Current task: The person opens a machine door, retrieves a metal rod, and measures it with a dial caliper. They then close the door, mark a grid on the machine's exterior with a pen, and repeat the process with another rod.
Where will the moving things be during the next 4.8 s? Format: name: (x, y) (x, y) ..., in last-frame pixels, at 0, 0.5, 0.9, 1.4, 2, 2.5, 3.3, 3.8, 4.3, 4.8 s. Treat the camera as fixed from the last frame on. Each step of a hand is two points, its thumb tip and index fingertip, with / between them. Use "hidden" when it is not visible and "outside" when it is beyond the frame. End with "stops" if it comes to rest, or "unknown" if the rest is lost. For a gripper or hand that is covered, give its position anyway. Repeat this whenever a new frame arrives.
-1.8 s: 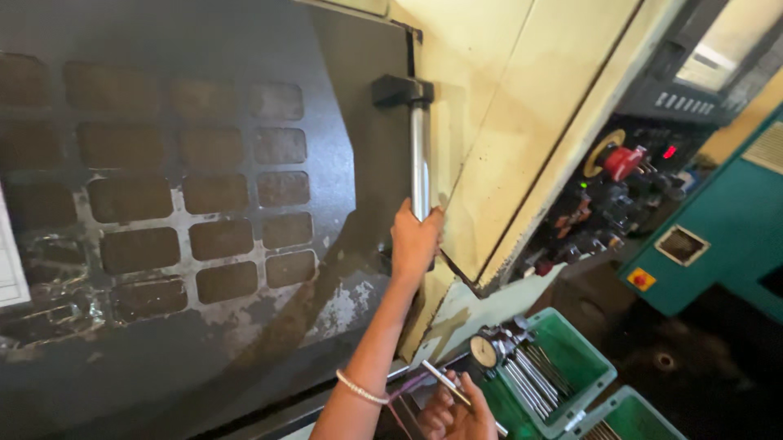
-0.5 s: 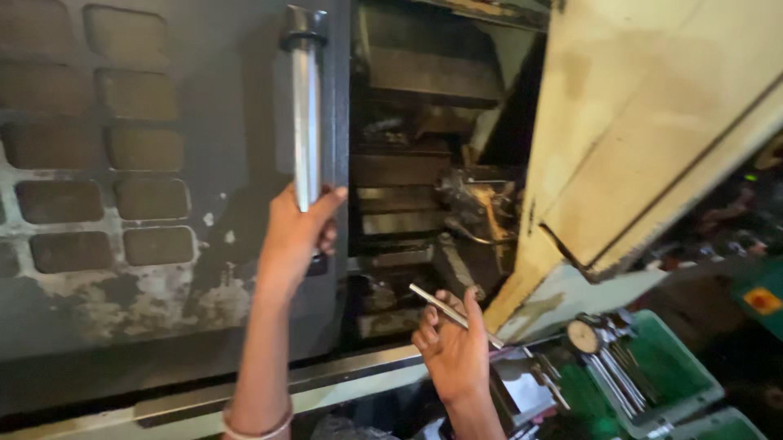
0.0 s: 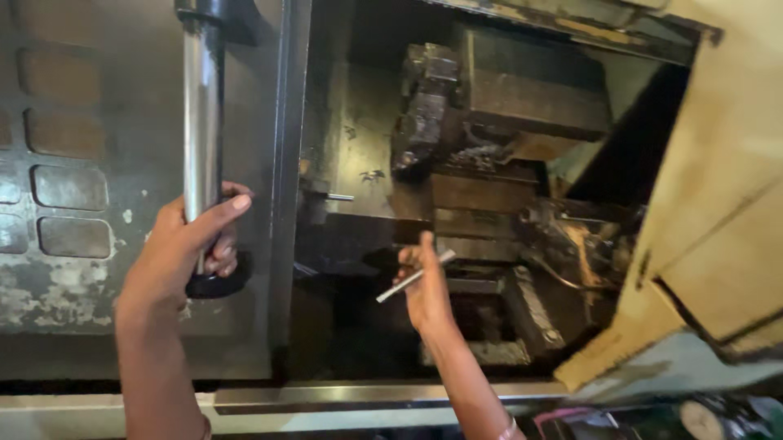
dark sliding machine door with handle: (128, 208) (96, 176) (107, 186) (111, 187) (134, 192) (146, 191) (125, 160) (114, 155) (188, 173) (363, 188)
steel rod: (415, 276) (340, 223) (362, 211) (339, 218) (335, 198) (336, 196) (329, 197) (338, 196) (338, 196) hidden
machined steel rod: (339, 197) (326, 192) (355, 189) (348, 194) (358, 195) (361, 194) (346, 209) (346, 238) (476, 288) outside
left hand: (242, 201)/(244, 198) (216, 194)/(223, 189) (211, 192)/(219, 190) (211, 197)/(221, 196) (208, 199)/(209, 197) (202, 206)/(199, 203) (200, 203)/(205, 203) (204, 197)/(201, 198) (310, 201)/(299, 203) (517, 229)/(502, 235)
right hand: (429, 239)/(410, 258) (342, 188)/(338, 196) (392, 178)/(376, 187) (357, 187)/(347, 194) (348, 200)/(352, 200) (349, 198)/(351, 197) (343, 189)/(343, 195) (350, 201)/(349, 212) (444, 268)/(445, 271) outside

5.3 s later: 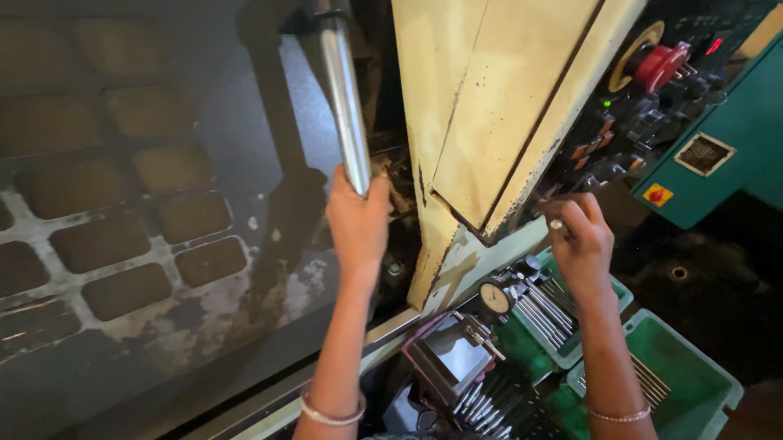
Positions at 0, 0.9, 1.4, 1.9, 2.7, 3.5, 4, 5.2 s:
dark sliding machine door with handle: (171, 202) (231, 230) (240, 236) stops
machined steel rod: (558, 227) (474, 338) (470, 347) (476, 336) (477, 325) (479, 332) (477, 328) (524, 339)
left hand: (380, 174)/(372, 172) (435, 170)/(414, 161) (434, 171)/(411, 160) (434, 170)/(410, 159) (434, 171)/(409, 157) (434, 171)/(409, 159) (434, 171)/(413, 162) (470, 334)/(476, 310)
right hand: (549, 216)/(546, 208) (459, 342)/(459, 332) (454, 363)/(455, 352) (460, 352)/(462, 342) (462, 341)/(465, 333) (462, 355)/(464, 342) (464, 348)/(466, 336) (513, 346)/(511, 346)

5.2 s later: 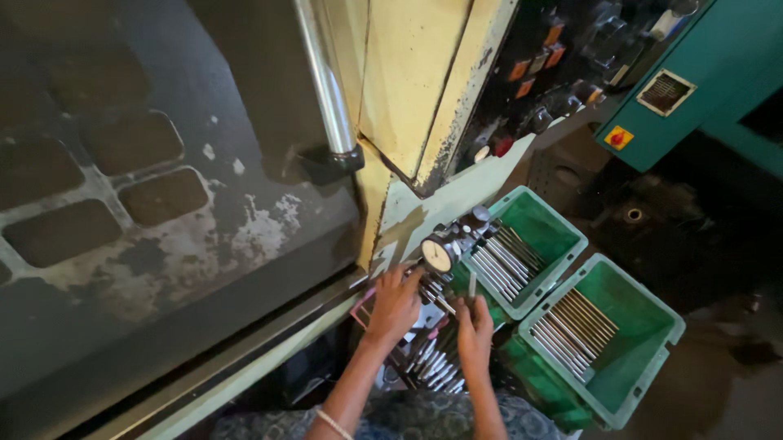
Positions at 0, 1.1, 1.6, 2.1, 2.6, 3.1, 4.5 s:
machined steel rod: (472, 296) (380, 309) (398, 297) (384, 308) (381, 316) (394, 316) (376, 322)
small flat metal gauge: (410, 281) (352, 322) (373, 301) (365, 319) (363, 321) (370, 313) (365, 305)
left hand: (414, 295)/(420, 269) (347, 326)/(331, 301) (310, 322)/(320, 317) (349, 311)/(364, 324) (357, 312)/(366, 311) (360, 305)/(370, 316) (362, 286)/(370, 291)
right hand: (461, 303)/(459, 303) (369, 314)/(367, 319) (384, 304)/(379, 305) (393, 306)/(388, 305) (390, 315)/(383, 324) (388, 316)/(396, 324) (386, 328)/(383, 319)

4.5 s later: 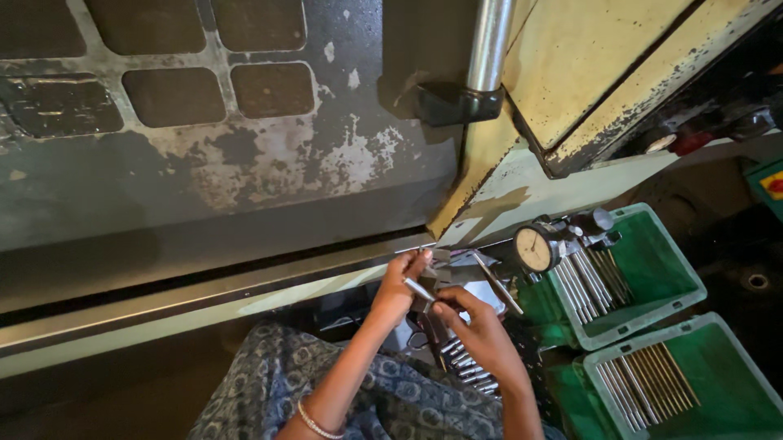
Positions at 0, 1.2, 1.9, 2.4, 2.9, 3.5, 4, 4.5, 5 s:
machined steel rod: (429, 298) (439, 312) (425, 297) (419, 305) (413, 319) (461, 285) (441, 287) (470, 293) (439, 297)
small flat metal gauge: (422, 276) (431, 261) (421, 259) (432, 262) (434, 261) (422, 277) (425, 285) (421, 280) (415, 291)
left hand: (426, 256)/(432, 264) (425, 251)/(426, 263) (414, 245)/(419, 262) (427, 253)/(429, 265) (428, 253)/(426, 264) (411, 263)/(422, 271) (418, 270)/(424, 283) (410, 267)/(418, 279) (399, 269)/(410, 284)
right hand: (438, 309)/(437, 298) (417, 312)/(426, 316) (428, 307)/(430, 291) (412, 319)/(416, 309) (397, 327)/(400, 318) (473, 290)/(461, 285) (450, 295)/(443, 293) (443, 293)/(442, 296) (426, 299)/(430, 298)

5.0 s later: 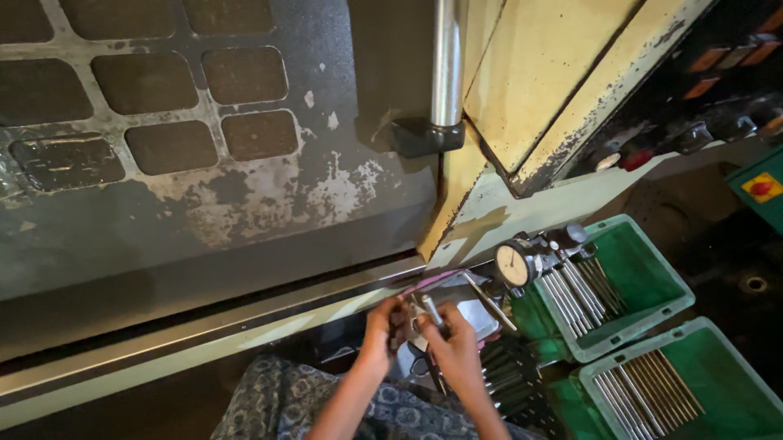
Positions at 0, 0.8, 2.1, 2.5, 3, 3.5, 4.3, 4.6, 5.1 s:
machined steel rod: (434, 317) (424, 318) (474, 302) (491, 300) (480, 308) (467, 315) (470, 305) stops
small flat metal gauge: (412, 313) (399, 325) hidden hidden hidden hidden hidden hidden hidden
left hand: (395, 292)/(407, 306) (383, 306)/(402, 307) (440, 319)/(452, 288) (450, 318)/(449, 289) (429, 320)/(433, 293) (446, 332)/(444, 306) (441, 343)/(436, 312) (440, 343)/(436, 318) (439, 343)/(435, 320)
right hand: (422, 319)/(426, 319) (412, 328)/(418, 321) (467, 307)/(480, 304) (485, 303)/(503, 317) (470, 317)/(478, 316) (453, 324)/(456, 317) (461, 309)/(465, 304) stops

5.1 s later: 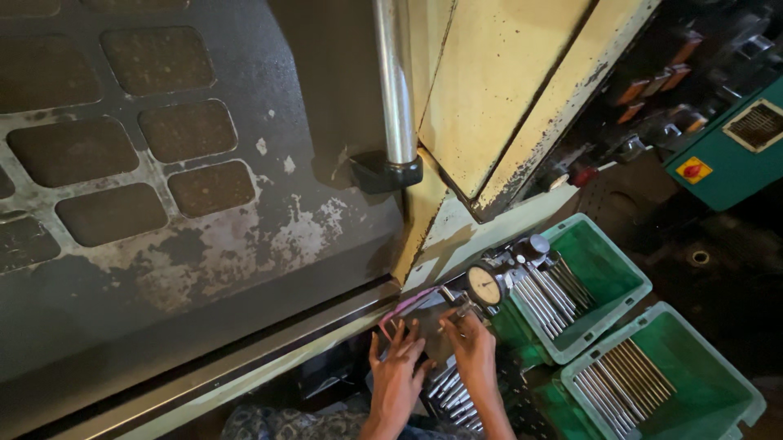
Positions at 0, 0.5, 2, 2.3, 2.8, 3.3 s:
machined steel rod: (454, 319) (502, 337) hidden hidden hidden hidden
steel rod blank: hidden hidden hidden (508, 375) (476, 387) (492, 439)
left hand: (429, 365)/(423, 342) (424, 363)/(422, 337) (450, 408)/(449, 380) (448, 414)/(453, 381) (450, 420)/(451, 392) outside/(489, 416)
right hand: (445, 325)/(448, 318) (485, 347)/(489, 329) (482, 354)/(478, 356) (466, 363)/(473, 369) (499, 366)/(496, 368) (487, 404)/(469, 397)

